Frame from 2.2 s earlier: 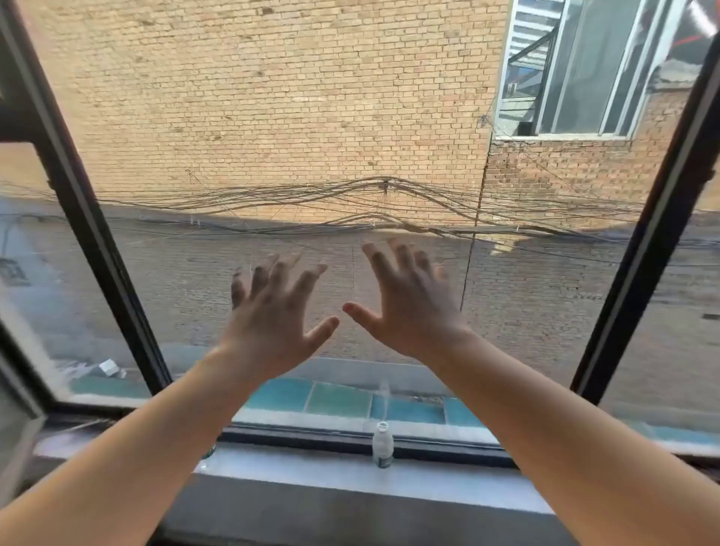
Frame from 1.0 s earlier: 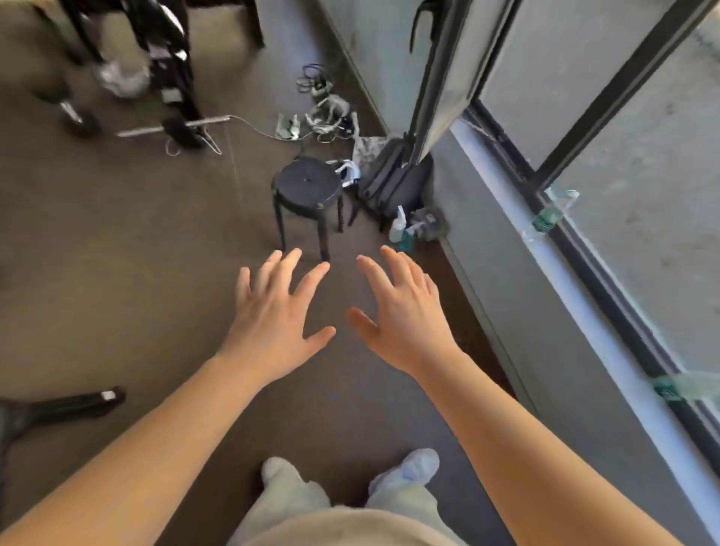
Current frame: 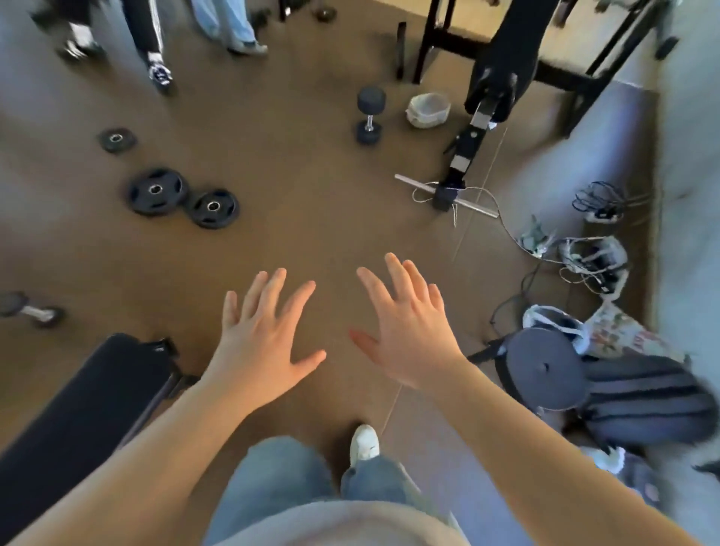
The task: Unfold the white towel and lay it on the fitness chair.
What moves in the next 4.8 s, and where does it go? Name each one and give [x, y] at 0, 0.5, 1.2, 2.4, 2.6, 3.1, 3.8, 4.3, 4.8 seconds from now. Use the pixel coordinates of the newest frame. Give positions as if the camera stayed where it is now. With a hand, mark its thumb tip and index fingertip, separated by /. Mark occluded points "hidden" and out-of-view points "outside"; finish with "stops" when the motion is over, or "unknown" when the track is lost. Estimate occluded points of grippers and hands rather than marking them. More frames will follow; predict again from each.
left hand: [325, 349]/[305, 279] [290, 125]/[270, 79] [334, 8]/outside outside outside outside [480, 60]/[499, 54] [473, 68]/[491, 59] [468, 56]/[486, 46]
right hand: [349, 331]/[364, 263] [298, 112]/[306, 68] [343, 4]/outside outside outside outside [484, 62]/[501, 62] [478, 67]/[496, 65] [471, 58]/[488, 55]

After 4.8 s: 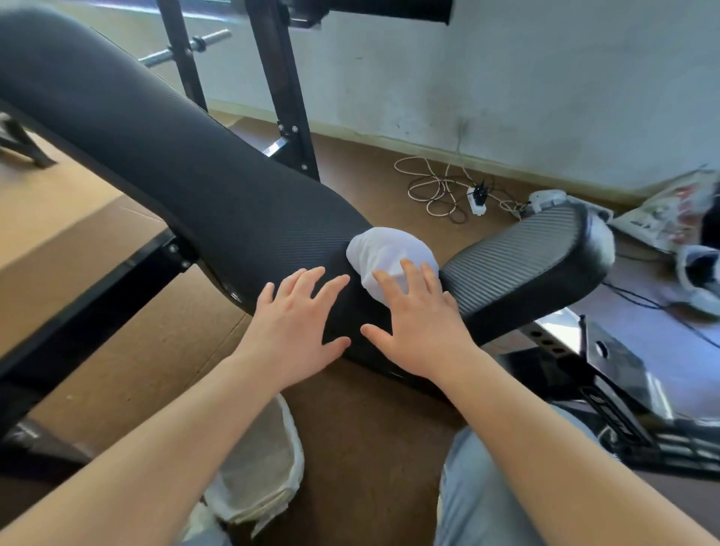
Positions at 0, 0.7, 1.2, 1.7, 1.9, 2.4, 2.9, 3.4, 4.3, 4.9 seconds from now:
white towel: [388, 256] [388, 256] [390, 252] [371, 279] [364, 288] [355, 281] [349, 275] [369, 264] [366, 282] [362, 261]
gray towel: hidden hidden hidden hidden hidden [365, 270] [366, 253] [373, 294] [387, 275] [383, 306]
left hand: [354, 329]/[347, 262] [351, 323]/[345, 266] [385, 277]/[383, 269] [351, 238]/[347, 228] [341, 248]/[337, 239] [332, 243]/[330, 242] [337, 228]/[352, 213] [351, 282]/[374, 242] [358, 268]/[363, 259] [336, 284]/[378, 245]
right hand: [362, 321]/[376, 265] [359, 310]/[370, 263] [399, 302]/[397, 250] [374, 286]/[379, 236] [377, 263]/[388, 236] [349, 277]/[393, 232] [362, 270]/[377, 223] [387, 270]/[384, 257] [397, 283]/[391, 244] [372, 276]/[379, 242]

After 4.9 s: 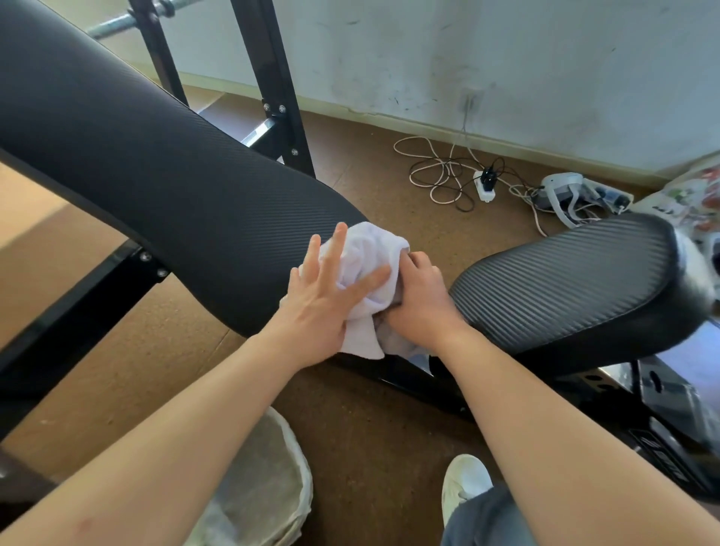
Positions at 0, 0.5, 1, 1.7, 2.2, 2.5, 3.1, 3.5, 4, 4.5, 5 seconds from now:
white towel: [366, 276] [328, 283] [302, 289] [221, 350] [160, 407] [165, 396] [134, 398] [135, 381] [125, 336] [228, 247] [233, 228]
gray towel: [394, 335] [393, 302] [394, 318] [417, 319] stops
left hand: [336, 313]/[388, 266] [288, 317]/[302, 282] [275, 286]/[293, 253] [130, 256]/[145, 251] outside outside outside outside outside [55, 115]/[74, 110] [132, 92]/[145, 95]
right hand: [379, 299]/[386, 256] [414, 308]/[407, 248] [342, 289]/[348, 225] [252, 245]/[243, 251] [214, 323]/[222, 331] [277, 351]/[291, 364] [331, 301]/[306, 307] [287, 271]/[296, 278] [273, 222]/[275, 237] [325, 194]/[329, 206] [341, 194]/[347, 202]

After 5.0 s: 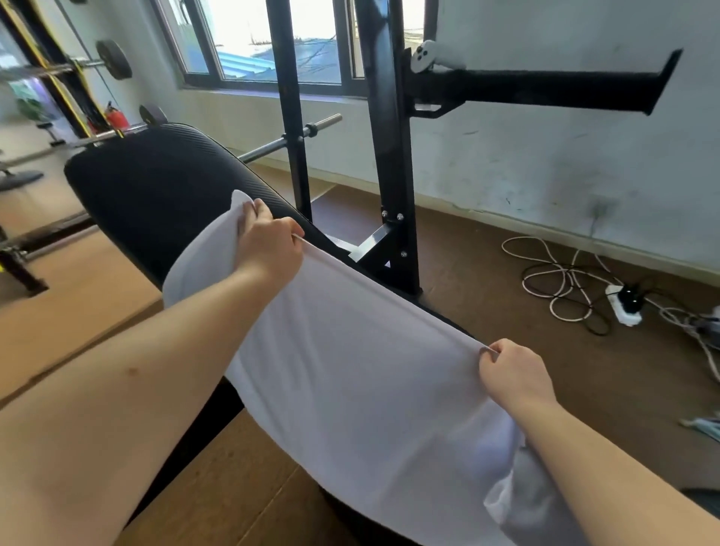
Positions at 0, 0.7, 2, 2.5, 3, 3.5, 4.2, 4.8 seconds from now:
white towel: [360, 377] [353, 365] [331, 353] [289, 329] [293, 328] [282, 327] [309, 350] [308, 333]
left hand: [290, 235]/[298, 233] [334, 264]/[295, 223] [231, 255]/[212, 225] [222, 242]/[194, 206] [242, 246]/[210, 212] [229, 244]/[202, 196] [284, 305]/[278, 266] [437, 509]/[425, 466]
right hand: [486, 349]/[489, 355] [402, 363]/[433, 324] [257, 285]/[278, 247] [271, 211]/[269, 181] [234, 216]/[244, 191] [213, 207]/[243, 175] [319, 293]/[338, 258] [465, 409]/[469, 370]

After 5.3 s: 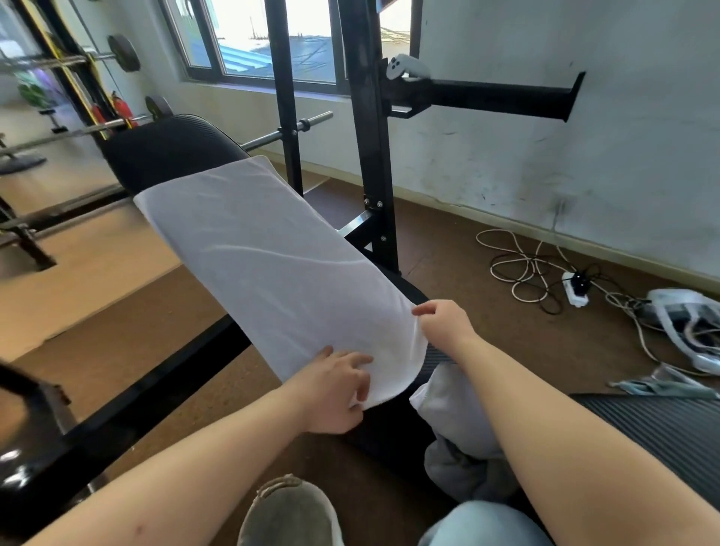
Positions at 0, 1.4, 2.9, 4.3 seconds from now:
white towel: [292, 276] [253, 239] [242, 234] [209, 317]
left hand: [358, 405]/[363, 398] [158, 189]/[158, 193] [132, 181]/[130, 190] outside
right hand: [429, 320]/[412, 312] [295, 147]/[299, 153] [253, 133]/[256, 136] [332, 170]/[332, 153]

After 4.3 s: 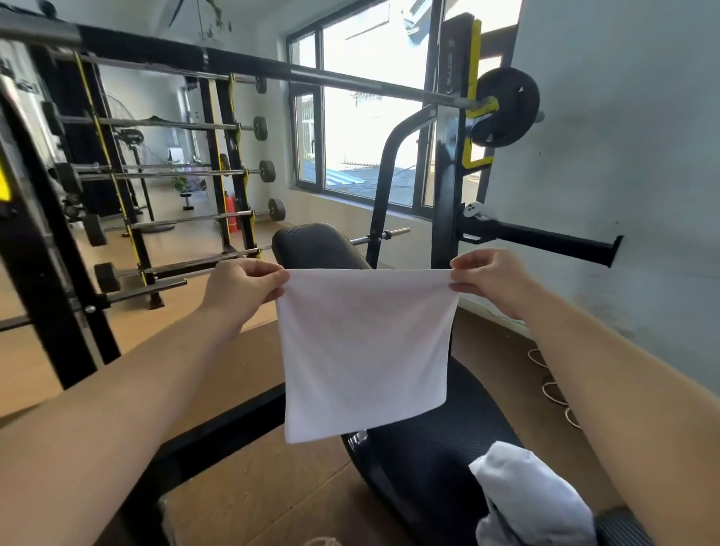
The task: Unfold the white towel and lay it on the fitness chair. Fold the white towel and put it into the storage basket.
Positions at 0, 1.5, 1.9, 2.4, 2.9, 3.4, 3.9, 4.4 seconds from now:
white towel: [366, 347] [344, 464] [342, 479] [340, 485] [347, 472] [345, 480] [332, 462] [344, 469]
left hand: [286, 270]/[282, 269] [300, 402]/[303, 398] [335, 419]/[331, 411] [337, 422]/[334, 411] [325, 417]/[335, 412] [325, 450]/[325, 447] [304, 435]/[324, 428] [327, 424]/[329, 424]
right hand: [450, 277]/[451, 268] [391, 408]/[390, 407] [341, 419]/[339, 417] [337, 422]/[334, 415] [352, 427]/[350, 416] [355, 435]/[345, 425] [372, 433]/[363, 431] [379, 427]/[378, 403]

